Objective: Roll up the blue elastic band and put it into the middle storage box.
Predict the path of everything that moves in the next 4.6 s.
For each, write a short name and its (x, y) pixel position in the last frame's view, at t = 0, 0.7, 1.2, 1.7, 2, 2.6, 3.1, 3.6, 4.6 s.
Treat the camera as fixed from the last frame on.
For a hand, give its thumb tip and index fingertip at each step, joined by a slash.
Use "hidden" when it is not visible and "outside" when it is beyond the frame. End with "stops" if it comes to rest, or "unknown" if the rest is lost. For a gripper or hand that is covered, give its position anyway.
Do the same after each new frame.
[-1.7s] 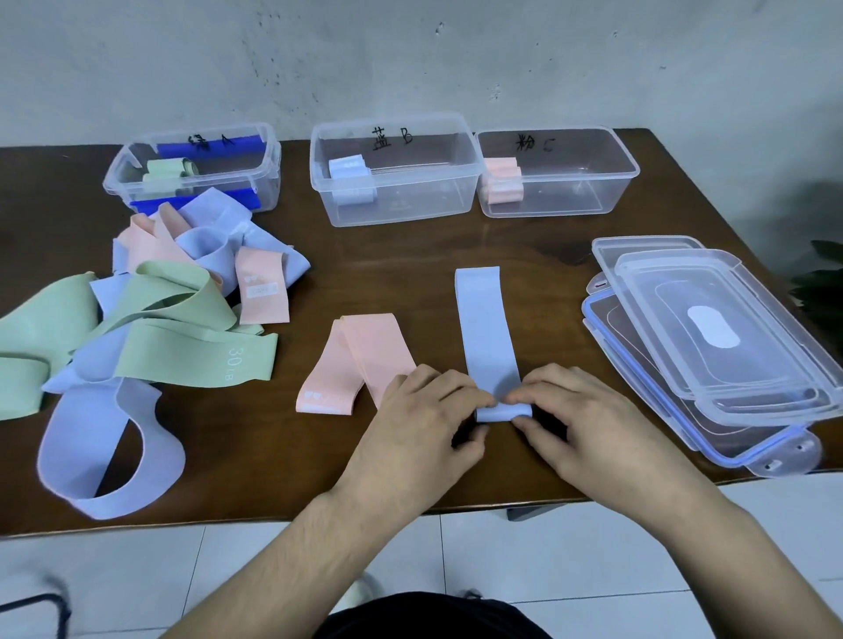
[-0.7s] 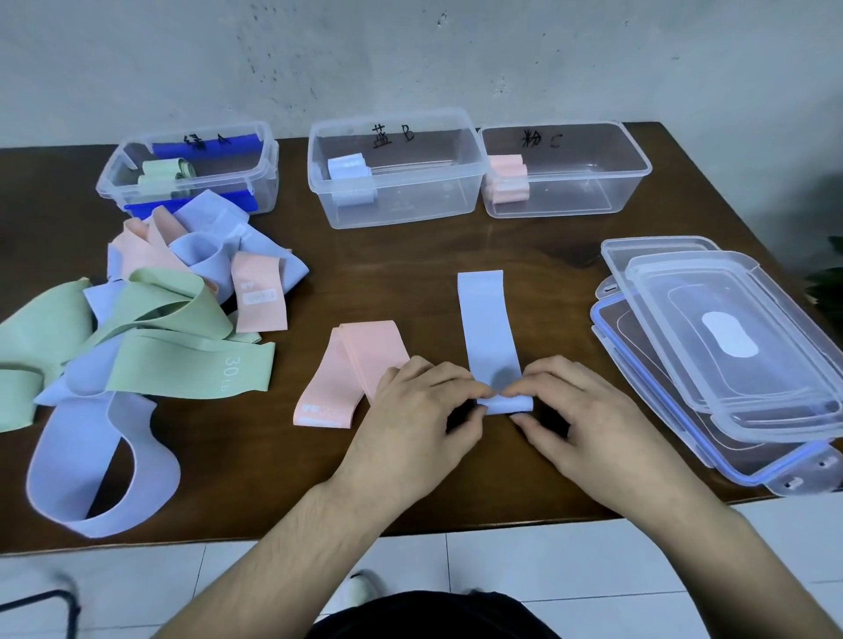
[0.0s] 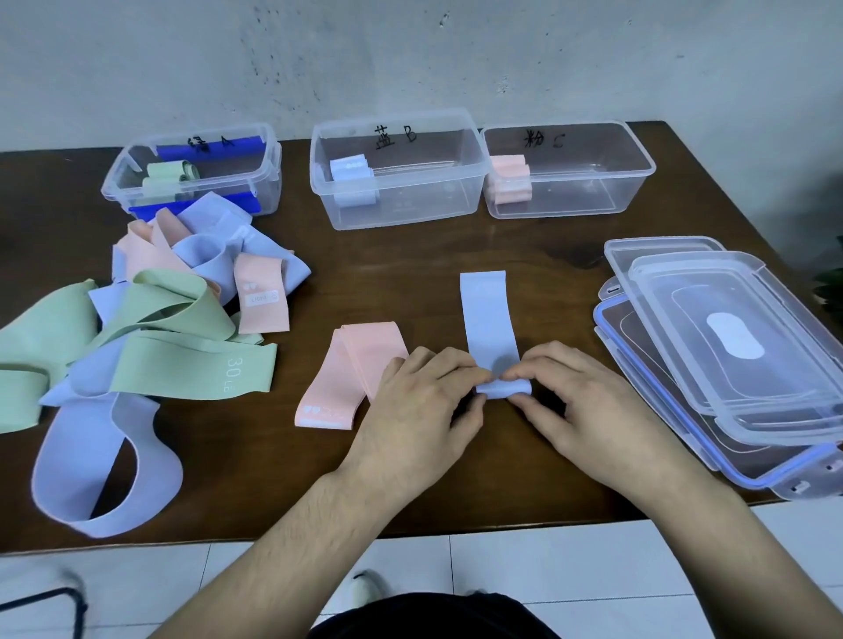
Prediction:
blue elastic band: (490, 337) (490, 328) (488, 324) (491, 377) (494, 386) (494, 379) (492, 373) (493, 367) (494, 358)
left hand: (480, 395)/(488, 375) (475, 378)/(485, 362) (478, 372)/(481, 348) (481, 432)/(484, 411) (483, 436)/(491, 416) (480, 422)/(488, 404) (482, 413)/(487, 397) (482, 398)/(488, 379) (479, 377)/(487, 358)
right hand: (516, 402)/(505, 381) (515, 388)/(504, 365) (511, 380)/(497, 349) (518, 439)/(503, 414) (519, 446)/(505, 422) (514, 428)/(501, 402) (511, 424)/(499, 397) (511, 411)/(496, 383) (507, 385)/(492, 354)

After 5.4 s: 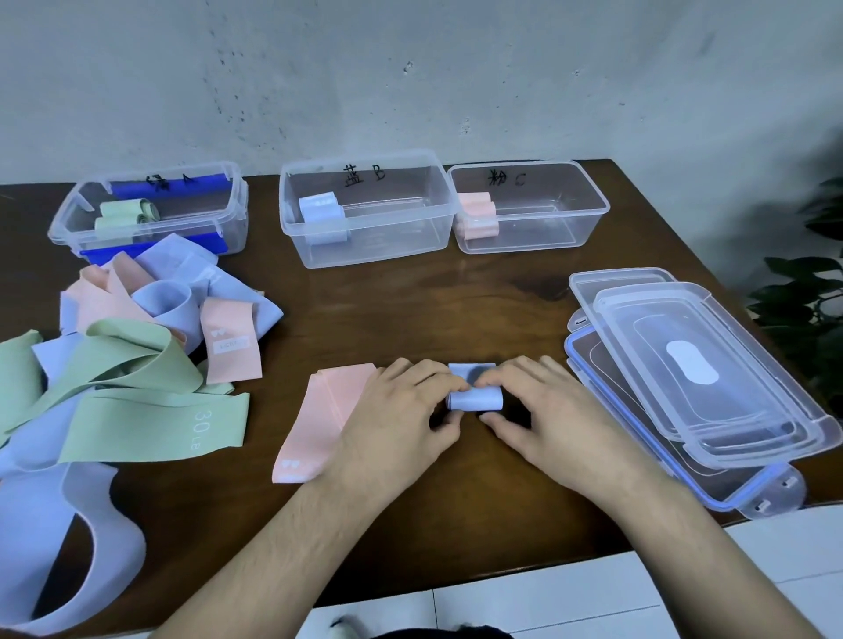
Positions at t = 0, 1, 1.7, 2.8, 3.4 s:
blue elastic band: (474, 393) (483, 450) (479, 429) (499, 351) (427, 302)
left hand: (456, 415)/(464, 389) (469, 462)/(475, 432) (467, 442)/(475, 406) (483, 349)/(492, 350) (423, 315)/(439, 303)
right hand: (484, 418)/(473, 384) (500, 471)/(485, 440) (493, 443)/(481, 411) (482, 381)/(510, 358) (438, 329)/(433, 318)

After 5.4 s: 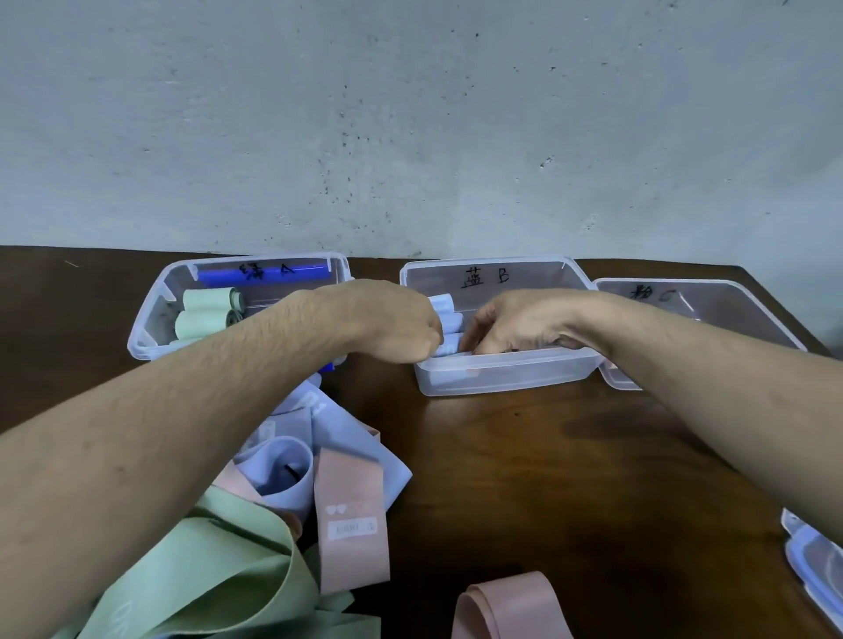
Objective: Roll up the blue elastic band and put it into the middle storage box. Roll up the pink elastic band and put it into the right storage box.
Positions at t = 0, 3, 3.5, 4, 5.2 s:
left hand: (427, 325)/(432, 336) (429, 330)/(425, 337) (424, 333)/(418, 341) (430, 324)/(433, 335) (507, 545)/(488, 535)
right hand: (478, 371)/(467, 362) (465, 374)/(464, 372) (466, 365)/(457, 365) (468, 370)/(457, 357) (554, 478)/(589, 506)

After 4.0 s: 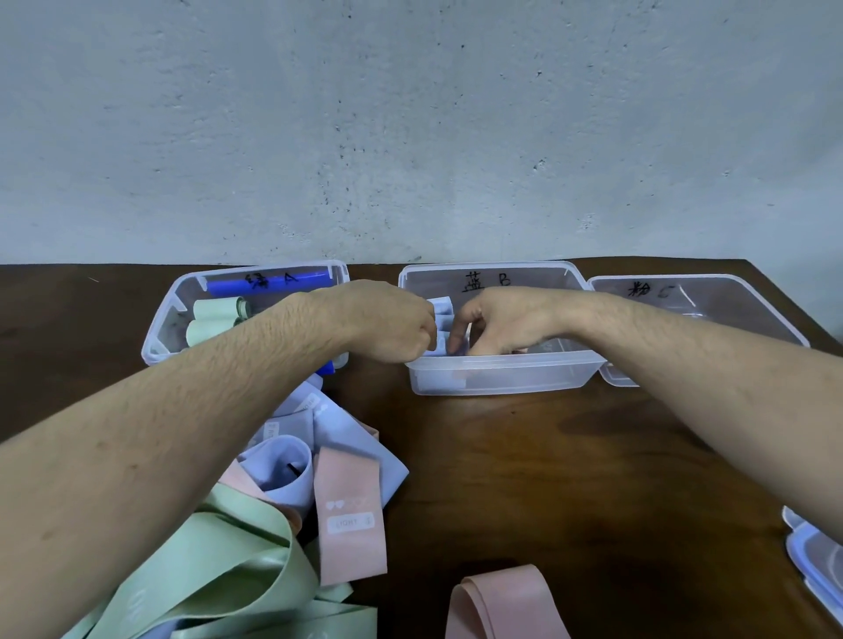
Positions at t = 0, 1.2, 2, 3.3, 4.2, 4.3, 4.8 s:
pink elastic band: (506, 607) (506, 607) (510, 611) (650, 549) (630, 543) (628, 544) (659, 568)
left hand: (426, 325)/(431, 336) (496, 536)/(478, 526) outside (619, 506)/(652, 438) (635, 479)/(640, 441) (646, 523)/(662, 495) outside
right hand: (464, 369)/(453, 357) (542, 471)/(577, 498) (595, 613)/(565, 615) (691, 569)/(650, 565) outside/(667, 609) outside/(674, 624) outside

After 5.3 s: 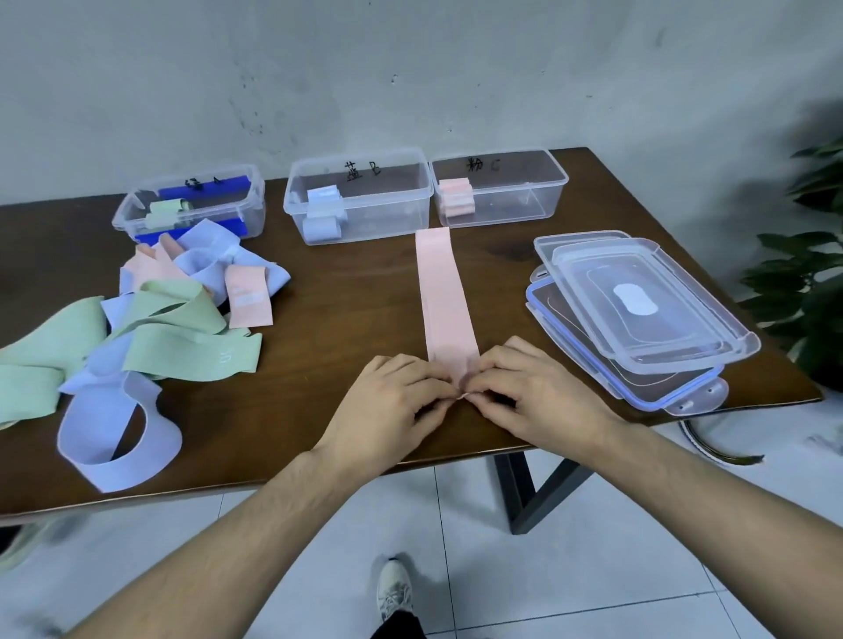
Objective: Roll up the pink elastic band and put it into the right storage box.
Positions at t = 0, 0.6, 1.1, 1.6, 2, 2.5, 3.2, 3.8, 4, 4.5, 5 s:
left hand: (450, 398)/(456, 396) (457, 401)/(454, 397) (449, 396)/(458, 388) (447, 386)/(458, 381) (451, 386)/(460, 379) (451, 394)/(461, 386) (443, 386)/(456, 376) (441, 376)/(453, 364) (445, 378)/(454, 361) (451, 395)/(459, 386) (451, 391)/(456, 374)
right hand: (470, 396)/(462, 391) (473, 398)/(461, 393) (474, 399)/(464, 389) (475, 385)/(466, 382) (472, 386)/(460, 374) (472, 392)/(463, 384) (476, 387)/(462, 371) (476, 371)/(458, 359) (465, 373)/(450, 352) (469, 390)/(463, 385) (469, 387)/(459, 379)

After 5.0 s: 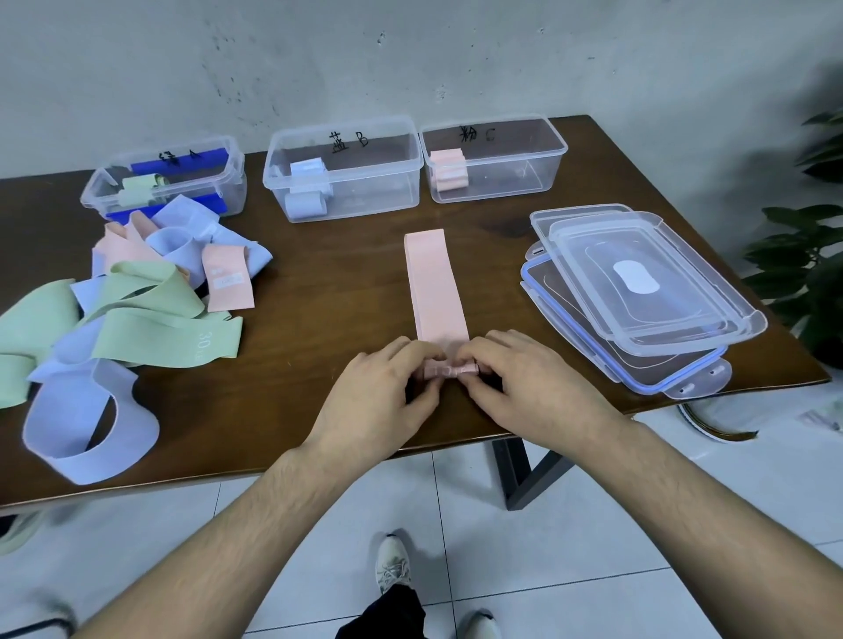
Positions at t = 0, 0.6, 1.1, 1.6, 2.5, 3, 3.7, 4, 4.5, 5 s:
pink elastic band: (436, 303) (434, 297) (433, 290) (432, 287) (441, 336) (441, 333) (439, 324) (439, 321) (438, 317) (438, 314)
left hand: (441, 376)/(447, 358) (440, 367)/(447, 348) (436, 356)/(441, 337) (433, 350)/(438, 332) (445, 405)/(453, 391) (446, 400)/(449, 376) (438, 382)/(443, 361) (436, 371)/(443, 354) (429, 365)/(441, 352) (433, 361)/(442, 343)
right hand: (460, 372)/(450, 363) (455, 359)/(443, 349) (459, 353)/(444, 338) (456, 350)/(440, 324) (465, 399)/(452, 393) (466, 393)/(450, 377) (463, 371)/(450, 358) (464, 373)/(450, 355) (462, 360)/(445, 340) (460, 350)/(443, 338)

